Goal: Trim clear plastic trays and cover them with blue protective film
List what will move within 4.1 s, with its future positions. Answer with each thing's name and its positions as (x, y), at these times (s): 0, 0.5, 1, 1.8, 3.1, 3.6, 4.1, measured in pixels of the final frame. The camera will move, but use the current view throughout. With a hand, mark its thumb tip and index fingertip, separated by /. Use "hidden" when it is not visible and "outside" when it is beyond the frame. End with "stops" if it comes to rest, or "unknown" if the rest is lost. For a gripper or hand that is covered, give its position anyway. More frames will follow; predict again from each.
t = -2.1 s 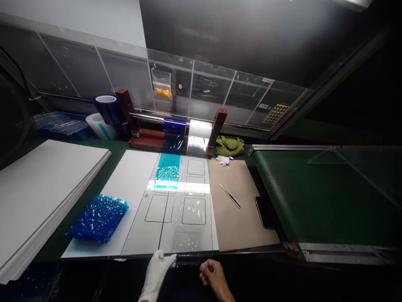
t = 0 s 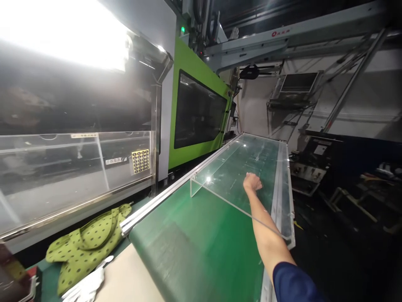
right hand: (246, 175)/(249, 176) (212, 203)/(209, 205) unknown

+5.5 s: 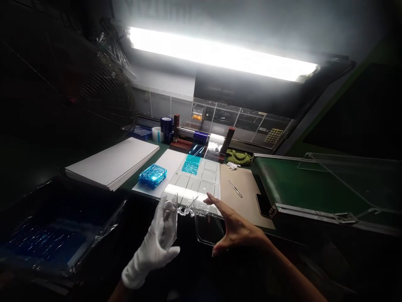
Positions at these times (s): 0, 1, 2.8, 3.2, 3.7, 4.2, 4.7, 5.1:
clear plastic tray: (168, 220) (176, 226) hidden (203, 224) (198, 258) (192, 259) (175, 228) (181, 230)
clear plastic tray: (210, 228) (216, 225) (227, 174) stops
slim metal utility knife: (236, 189) (236, 189) (231, 195) (222, 210) (212, 245) (207, 261) (223, 216) (242, 207)
left hand: (182, 245)/(165, 197) (178, 248)/(182, 199) unknown
right hand: (213, 259)/(207, 193) (220, 246)/(212, 191) (232, 191)/(230, 191) (225, 203)/(220, 210) (209, 292)/(209, 245) outside/(196, 259) (222, 216)/(219, 210) (224, 200)/(222, 192)

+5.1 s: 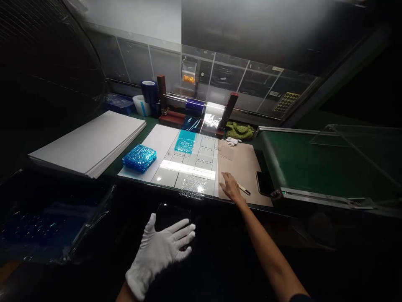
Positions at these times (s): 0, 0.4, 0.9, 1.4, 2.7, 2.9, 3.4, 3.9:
clear plastic tray: (173, 221) (189, 211) (201, 174) (196, 171) stops
clear plastic tray: (227, 153) (227, 153) (227, 153) (227, 153) (217, 171) (207, 190) (195, 216) (180, 231)
clear plastic sprue: hidden hidden hidden hidden (221, 154) (219, 175) (204, 202) (188, 218)
left hand: (156, 215)/(188, 222) (171, 198)/(201, 207) (176, 202)/(194, 209) (174, 204)/(189, 207) (208, 192)/(192, 174) (215, 195)/(195, 165) (195, 229)/(198, 196) (186, 250)/(186, 212)
right hand: (221, 185)/(220, 176) (184, 241)/(189, 191) (201, 182)/(205, 162) (198, 174)/(200, 157) (225, 150)/(222, 153) (223, 166)/(219, 172) (211, 194)/(203, 203) (189, 219)/(187, 225)

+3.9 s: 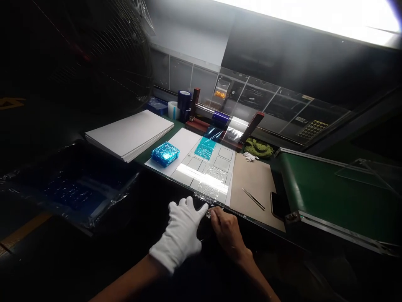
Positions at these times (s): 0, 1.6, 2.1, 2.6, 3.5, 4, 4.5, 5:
clear plastic tray: (197, 223) hidden hidden (184, 202) (199, 256) (199, 256) (193, 239) (192, 227)
slim metal utility knife: (254, 200) (254, 200) (252, 196) (248, 191) (218, 243) (215, 252) (230, 250) (224, 244)
right hand: (212, 211)/(207, 218) (341, 276)/(345, 284) (258, 204)/(257, 203) (250, 187)/(246, 189) outside/(214, 250) outside/(221, 267) (220, 263)/(224, 248) (217, 237)/(221, 250)

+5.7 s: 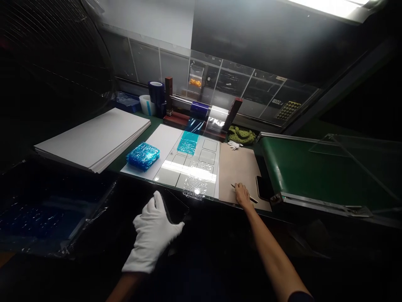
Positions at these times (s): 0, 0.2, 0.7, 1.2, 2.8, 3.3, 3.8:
clear plastic tray: (173, 208) (175, 205) (190, 194) (204, 165) (202, 178) stops
blue protective film strip: (188, 143) (188, 143) (188, 143) (188, 143) hidden (186, 145) (181, 151)
left hand: (179, 219)/(154, 192) (184, 205)/(159, 183) (195, 177)/(185, 162) (188, 178)/(170, 164) unknown
right hand: (238, 192)/(234, 185) (214, 198)/(218, 178) (197, 196)/(201, 169) (211, 160)/(214, 144) unknown

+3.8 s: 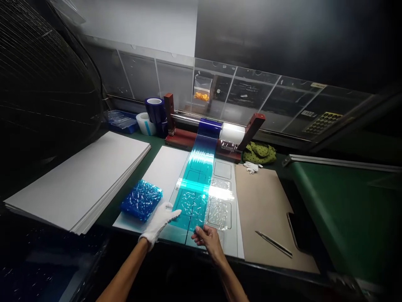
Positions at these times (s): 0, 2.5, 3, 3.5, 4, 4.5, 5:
clear plastic tray: (217, 214) (217, 214) (217, 214) (217, 240) (215, 244) (213, 244) hidden
slim metal utility knife: (274, 243) (219, 225) (245, 236) (254, 252) (226, 231) (218, 227) (248, 240)
right hand: (196, 226)/(195, 234) (218, 226)/(212, 226) (245, 235)/(237, 236) (262, 256)/(253, 250) (229, 233)/(221, 230) (216, 225)/(211, 228) (251, 246)/(245, 238)

